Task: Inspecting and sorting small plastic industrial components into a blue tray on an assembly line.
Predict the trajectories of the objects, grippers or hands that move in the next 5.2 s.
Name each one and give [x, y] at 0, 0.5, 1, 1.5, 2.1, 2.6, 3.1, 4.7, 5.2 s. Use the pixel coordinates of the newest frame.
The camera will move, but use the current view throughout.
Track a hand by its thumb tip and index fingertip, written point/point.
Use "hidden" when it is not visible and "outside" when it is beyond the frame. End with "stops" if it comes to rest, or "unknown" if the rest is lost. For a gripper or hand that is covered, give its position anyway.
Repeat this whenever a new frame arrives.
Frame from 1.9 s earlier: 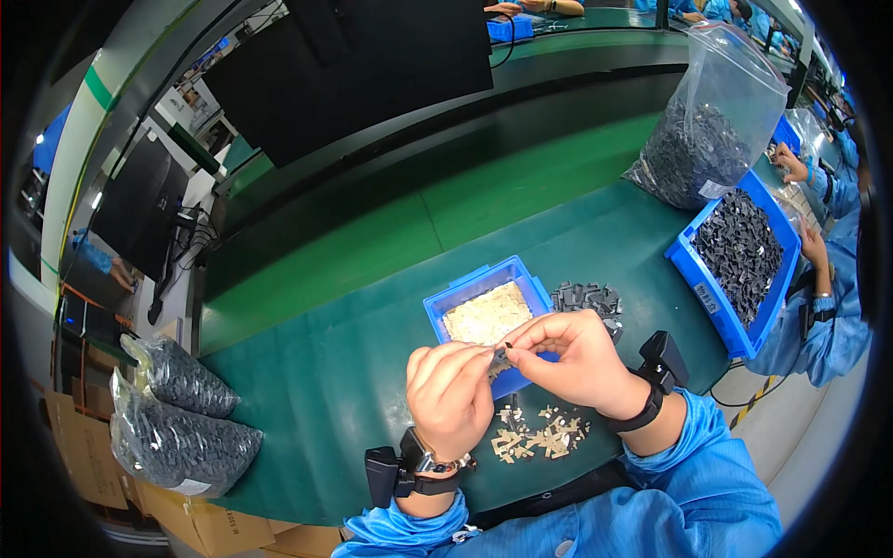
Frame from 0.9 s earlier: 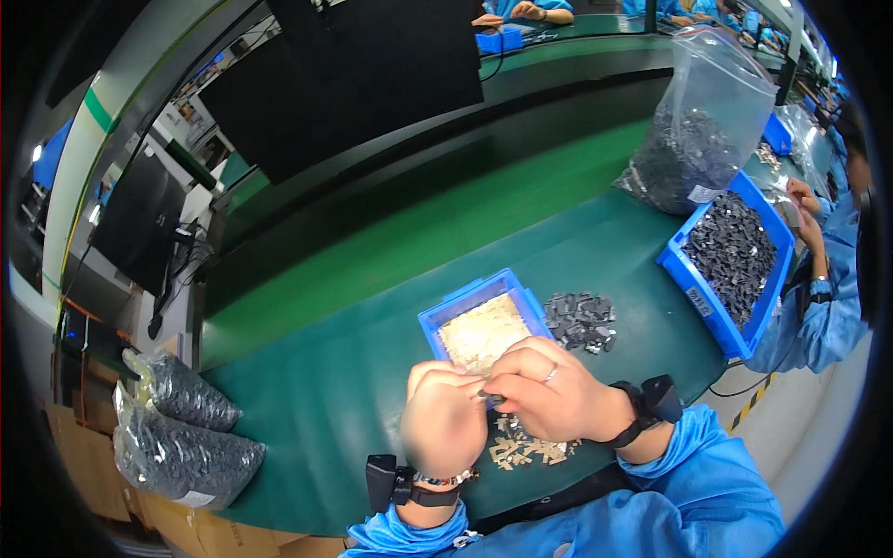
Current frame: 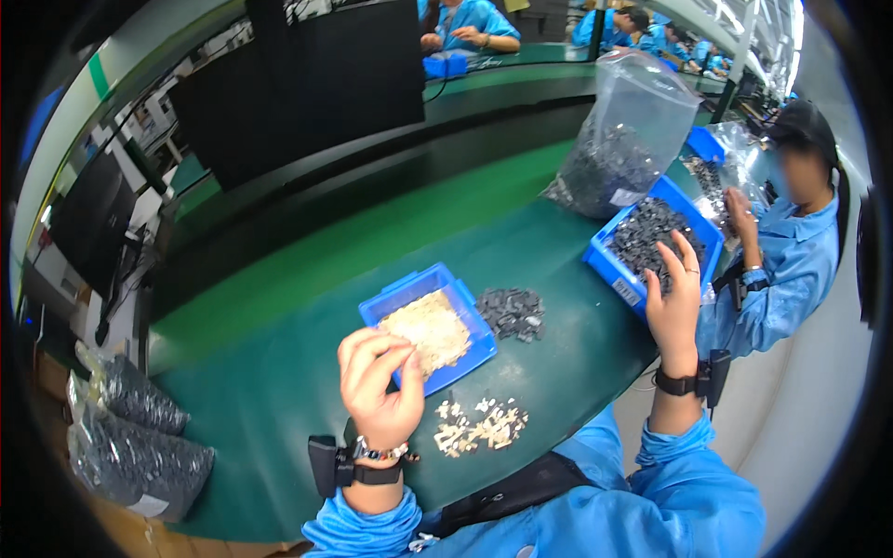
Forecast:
tiny black adhesive strip: hidden hidden hidden hidden hidden [446, 361] [415, 341] [421, 338] [424, 338]
left hand: [410, 353]/[407, 354] [410, 347]/[408, 347] [418, 349]/[416, 348] [424, 350]/[422, 350] [425, 352]/[421, 351] [447, 366]/[444, 356] [419, 349]/[415, 347] [422, 352]/[418, 348] [424, 354]/[423, 347]
right hand: [653, 275]/[662, 246] [505, 416]/[501, 406] [503, 411]/[504, 403] [503, 401]/[503, 397] [500, 416]/[503, 405] [450, 366]/[460, 354] [423, 346]/[418, 342] [436, 347]/[433, 345] [438, 347]/[437, 345]

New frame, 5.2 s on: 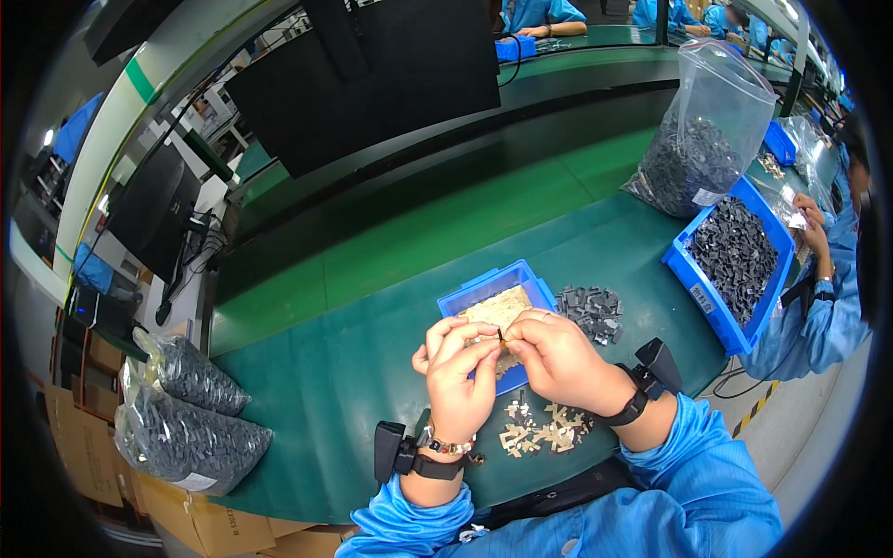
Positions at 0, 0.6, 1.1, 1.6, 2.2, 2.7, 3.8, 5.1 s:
tiny black adhesive strip: [500, 335] [502, 337] [515, 315] [494, 336] [521, 325] [568, 264] [531, 313] [517, 339]
left hand: [498, 351]/[497, 345] [495, 350]/[496, 346] [487, 346]/[486, 343] [495, 352]/[497, 343] [477, 355]/[485, 335] [474, 354]/[481, 330] [498, 352]/[496, 347] [494, 354]/[501, 352]
right hand: [513, 346]/[512, 344] [517, 345]/[515, 345] [531, 328]/[530, 328] [511, 357]/[506, 350] [533, 325]/[533, 316] [589, 288]/[576, 266] [521, 347]/[527, 312] [521, 348]/[518, 340]

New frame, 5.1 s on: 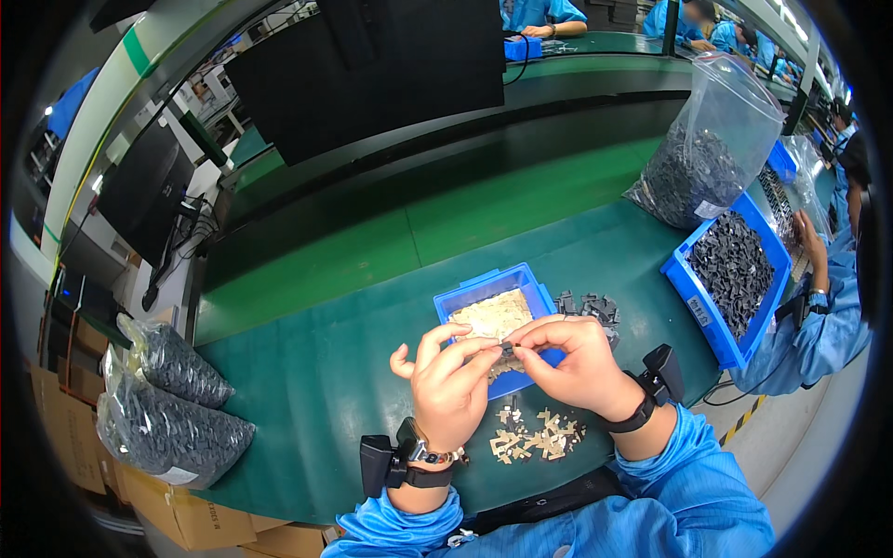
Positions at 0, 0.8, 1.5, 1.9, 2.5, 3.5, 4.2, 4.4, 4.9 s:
small dark gray plastic component: [507, 349] [512, 355] [520, 381] [519, 385] [519, 388] [525, 393] [533, 373] hidden hidden
left hand: [488, 357]/[497, 356] [492, 362]/[501, 360] [494, 383]/[507, 384] [485, 389]/[506, 388] [489, 389]/[504, 391] [490, 400]/[513, 397] [485, 378]/[493, 367] [445, 342]/[439, 310] [463, 362]/[453, 296]
right hand: [517, 352]/[515, 344] [519, 357]/[519, 352] [531, 381]/[524, 371] [520, 391]/[508, 374] [518, 396]/[508, 375] [532, 393]/[511, 383] [550, 380]/[538, 360] [721, 279]/[727, 260] [577, 418]/[573, 409]

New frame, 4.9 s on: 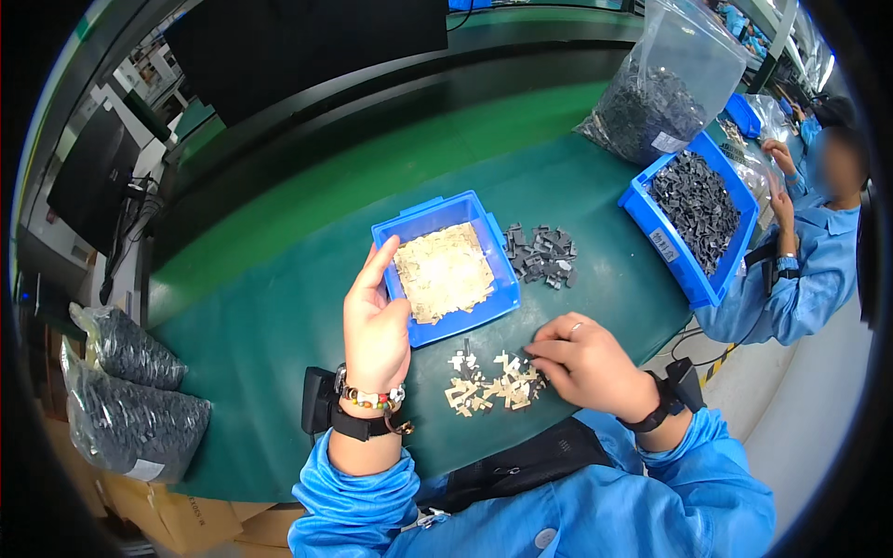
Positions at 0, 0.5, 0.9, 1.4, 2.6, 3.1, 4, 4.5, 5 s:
left hand: [407, 309]/[392, 238] [414, 314]/[403, 235] [410, 299]/[418, 261] [447, 302]/[453, 295] [441, 294]/[438, 291] [440, 295]/[441, 290] [440, 299]/[441, 294] [433, 299]/[433, 298] [427, 295]/[433, 286]
right hand: [538, 366]/[533, 355] [528, 366]/[523, 364] [527, 350]/[524, 349] [467, 299]/[462, 291] [461, 291]/[457, 287] [459, 291]/[456, 288] [457, 294]/[456, 292] [460, 292]/[459, 290] [471, 280]/[469, 272]

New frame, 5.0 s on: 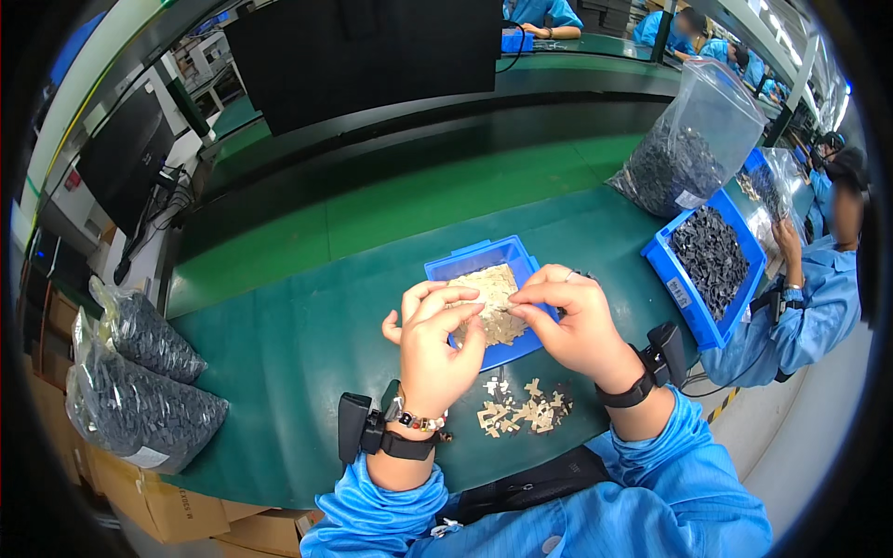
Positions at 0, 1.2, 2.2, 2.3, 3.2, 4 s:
tiny black adhesive strip: [507, 303] hidden [588, 259] [589, 259] [520, 324] [515, 322]
left hand: [471, 322]/[478, 314] [459, 319]/[459, 297] [439, 334]/[455, 281] [445, 331]/[458, 281] [489, 339]/[492, 336] [489, 339]/[492, 338]
right hand: [516, 311]/[515, 304] [560, 297]/[563, 299] [606, 289]/[594, 259] [606, 292]/[594, 262] [518, 337]/[517, 337] [517, 335]/[516, 335]

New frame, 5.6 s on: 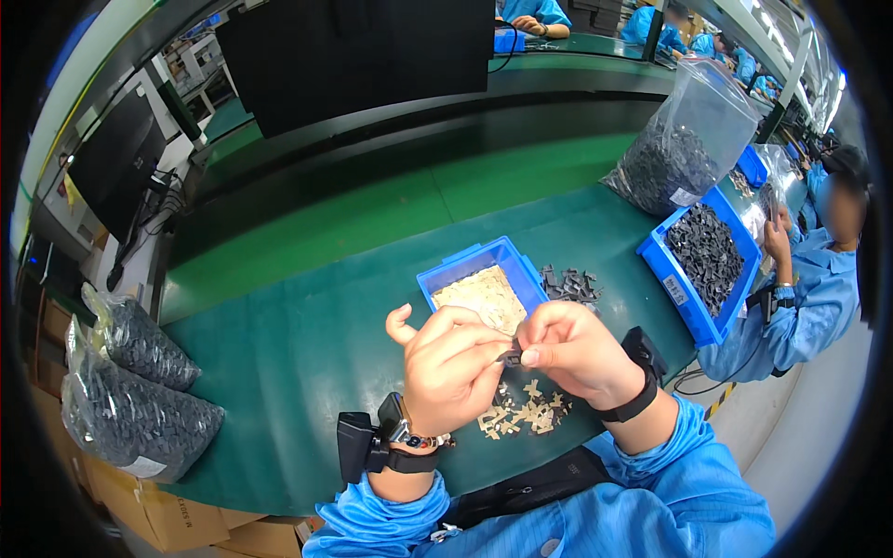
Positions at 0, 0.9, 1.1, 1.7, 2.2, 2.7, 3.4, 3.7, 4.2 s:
left hand: [499, 354]/[505, 355] [499, 337]/[493, 344] stops
right hand: [526, 354]/[531, 346] [691, 271]/[697, 250] [708, 281]/[707, 260] [539, 402]/[534, 392] [540, 404]/[535, 390] [542, 407]/[537, 397] [518, 338]/[515, 330] [516, 335]/[511, 327] [519, 341]/[507, 330]

